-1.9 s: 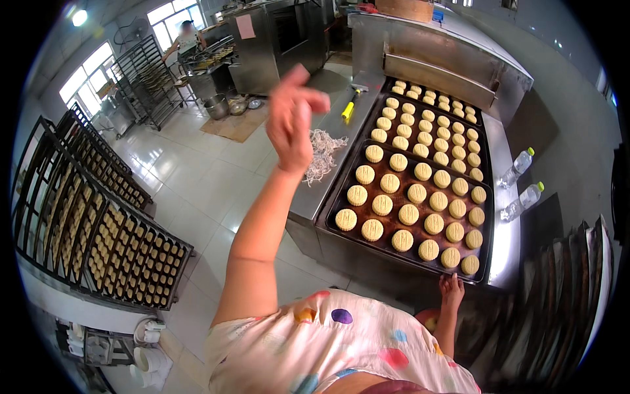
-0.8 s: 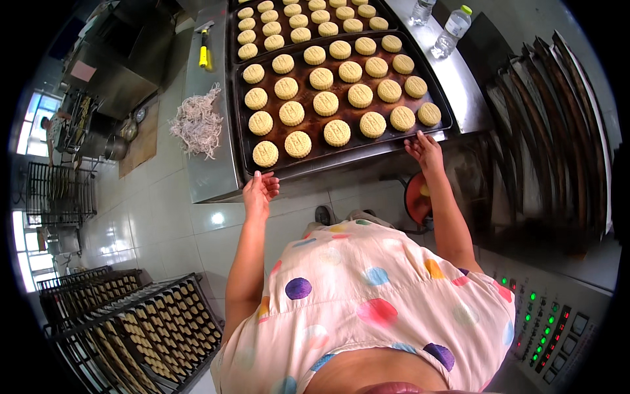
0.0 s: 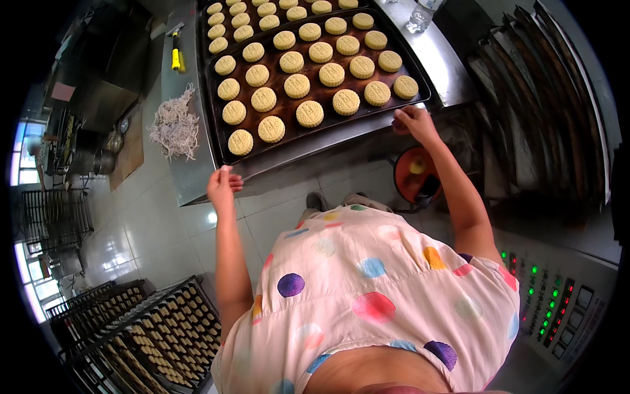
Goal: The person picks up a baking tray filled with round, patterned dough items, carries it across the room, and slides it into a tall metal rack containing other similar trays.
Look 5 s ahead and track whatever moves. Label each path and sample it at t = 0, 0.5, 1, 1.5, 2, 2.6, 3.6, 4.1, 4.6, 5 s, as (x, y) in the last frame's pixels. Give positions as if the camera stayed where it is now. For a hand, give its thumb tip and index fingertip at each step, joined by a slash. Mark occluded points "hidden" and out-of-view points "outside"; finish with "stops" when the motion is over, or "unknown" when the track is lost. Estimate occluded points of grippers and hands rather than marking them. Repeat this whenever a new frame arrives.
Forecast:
left hand: (224, 167)/(229, 168) (207, 154)/(193, 151) (214, 163)/(194, 155) (214, 163)/(194, 156) (215, 164)/(195, 158) (216, 166)/(196, 161) stops
right hand: (399, 109)/(397, 115) (431, 79)/(437, 72) (434, 89)/(437, 74) (433, 93)/(438, 75) (433, 94)/(439, 78) (432, 97)/(438, 79) (433, 97)/(438, 81) stops

